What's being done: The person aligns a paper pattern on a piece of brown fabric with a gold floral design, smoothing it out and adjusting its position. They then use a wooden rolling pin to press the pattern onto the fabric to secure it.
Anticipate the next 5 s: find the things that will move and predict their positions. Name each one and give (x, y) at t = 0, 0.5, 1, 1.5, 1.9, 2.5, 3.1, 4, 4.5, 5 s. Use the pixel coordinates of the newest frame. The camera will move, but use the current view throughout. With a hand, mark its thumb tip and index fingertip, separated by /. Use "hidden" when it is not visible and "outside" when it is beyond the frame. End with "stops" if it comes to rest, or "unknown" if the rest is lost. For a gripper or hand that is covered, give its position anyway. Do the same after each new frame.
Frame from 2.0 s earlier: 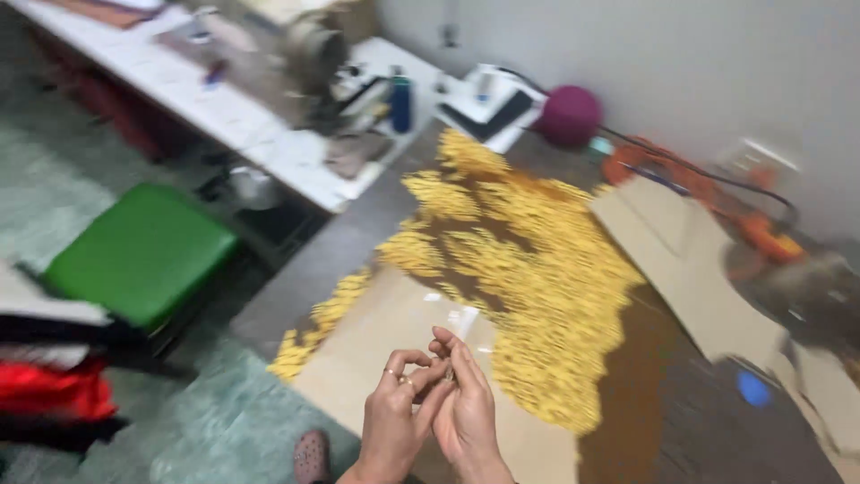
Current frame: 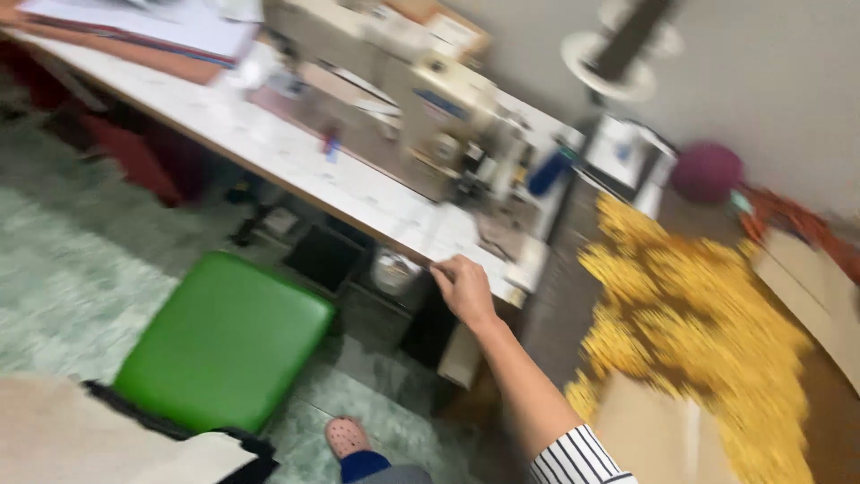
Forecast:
brown fabric with gold floral lace: (699, 343) (699, 343) (699, 343) (699, 343) (699, 343) (699, 343) (685, 391) (683, 390) (690, 393) (669, 386)
right hand: (436, 274)/(434, 272) (718, 423)/(707, 426) outside outside outside outside outside outside outside outside

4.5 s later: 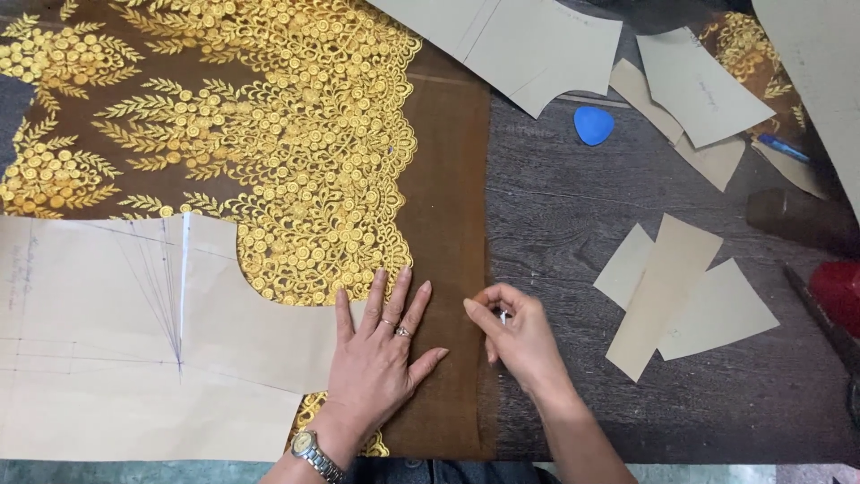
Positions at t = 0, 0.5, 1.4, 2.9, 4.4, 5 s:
brown fabric with gold floral lace: (245, 164) (242, 166) (241, 163) (238, 168) (244, 187) (246, 185)
small white scrap: (504, 316) (502, 304) (499, 283) (511, 302) (509, 307) hidden
left hand: (446, 351)/(429, 284) (448, 379)/(451, 336) (443, 351)/(446, 308) (451, 324)/(443, 264) stops
right hand: (466, 302)/(472, 311) (441, 270)/(453, 280) (454, 270)/(460, 289) (471, 303)/(478, 301) (481, 328)/(475, 285) (486, 324)/(472, 309)

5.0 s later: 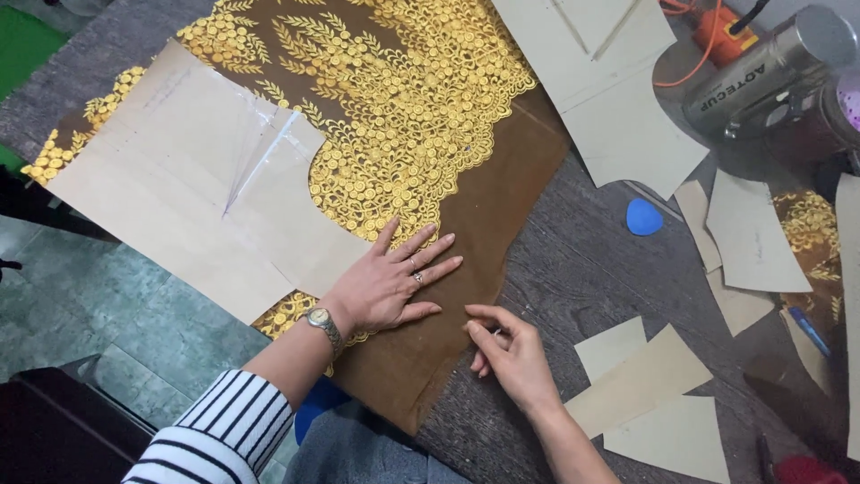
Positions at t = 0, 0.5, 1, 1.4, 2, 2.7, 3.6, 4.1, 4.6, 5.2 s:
narrow paper pattern strip: (638, 382) (638, 382) (638, 382) (638, 382) (638, 382) (638, 382) (619, 384) (700, 335) (424, 313) (439, 311)
left hand: (441, 309)/(462, 258) (449, 325)/(474, 287) (451, 338)/(472, 296) (454, 358)/(473, 296) (454, 358)/(474, 297) (452, 362)/(466, 304) (454, 358)/(475, 297) (501, 371)/(513, 355) (413, 348)/(417, 341) (407, 348)/(404, 349)
right hand: (469, 326)/(463, 310) (465, 334)/(455, 326) (429, 378)/(416, 384) (481, 325)/(476, 339) (504, 261)/(507, 266) (442, 285)/(438, 244) (664, 378)/(694, 363) (752, 342)/(768, 328) (408, 427)/(409, 373) (476, 259)/(491, 262)

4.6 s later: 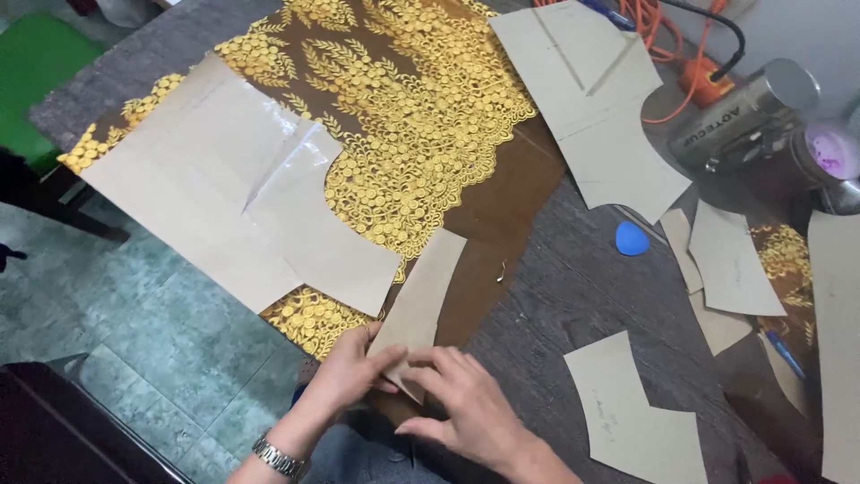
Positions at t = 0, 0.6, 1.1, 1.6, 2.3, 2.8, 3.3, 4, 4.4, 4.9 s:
narrow paper pattern strip: (421, 309) (434, 310) (433, 301) (436, 301) (436, 300) (433, 302) (449, 298) (564, 299) (623, 290) (623, 290)
left hand: (408, 346)/(411, 341) (401, 347)/(399, 348) (387, 339)/(374, 356) (389, 347)/(376, 356) (388, 345)/(373, 356) (387, 345)/(375, 357) (429, 348)/(415, 359) (433, 370)/(429, 371) (404, 357)/(403, 358) (422, 363)/(417, 357)
right hand: (399, 417)/(404, 366) (471, 266)/(485, 270) (473, 257)/(488, 268) (478, 259)/(486, 262) (476, 260)/(484, 261) (475, 259)/(485, 264) (528, 258)/(531, 263) (563, 309)/(562, 300) (578, 292)/(585, 284) (500, 290)/(499, 293)

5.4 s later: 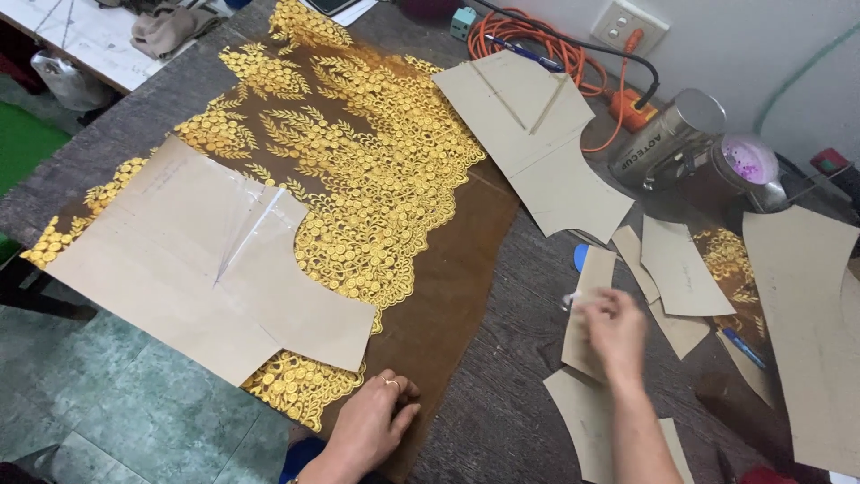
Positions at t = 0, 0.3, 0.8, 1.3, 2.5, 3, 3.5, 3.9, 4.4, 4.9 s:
large taped bodice paper pattern: (207, 262) (207, 262) (207, 262) (207, 262) (248, 261) (236, 260) (244, 264) (249, 267) (255, 269) (255, 240)
left hand: (416, 407)/(413, 400) (428, 411)/(426, 404) (317, 369)/(325, 363) (109, 250)/(120, 244) (120, 233)/(109, 220) (119, 246)/(102, 237) (113, 241)/(97, 240) (101, 240)/(99, 229) (101, 256)/(82, 255) (95, 197)/(95, 199)
right hand: (584, 308)/(588, 295) (597, 303)/(589, 307) (518, 326)/(509, 331) (419, 301)/(420, 299) (326, 369)/(323, 376) (262, 333)/(300, 297) (259, 332)/(305, 299) (256, 339)/(305, 308) (256, 339)/(305, 307) (284, 324)/(332, 295)

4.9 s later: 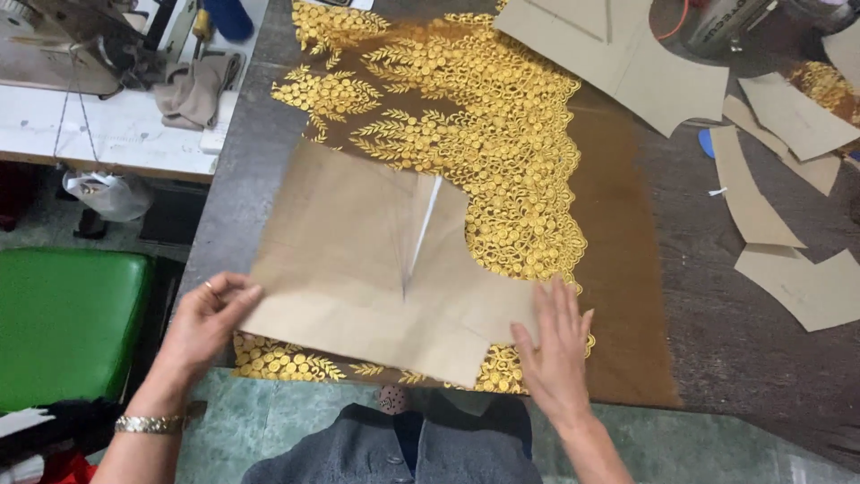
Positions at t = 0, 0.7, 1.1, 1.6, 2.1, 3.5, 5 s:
large taped bodice paper pattern: (387, 266) (353, 68) stops
brown fabric with gold floral lace: (447, 188) (447, 188) (447, 188) (450, 190) (454, 178) (465, 175) (446, 203)
left hand: (260, 292)/(259, 294) (316, 192)/(293, 163) (358, 218)/(348, 182) (361, 218)/(355, 181) (368, 212)/(356, 177) (449, 230)/(456, 191) (346, 370)/(356, 324)
right hand: (516, 324)/(538, 280) (541, 289)/(559, 259) (512, 275)/(529, 240) (508, 277)/(525, 244) (513, 260)/(531, 229) (494, 219)/(507, 190) (584, 364)/(582, 343)

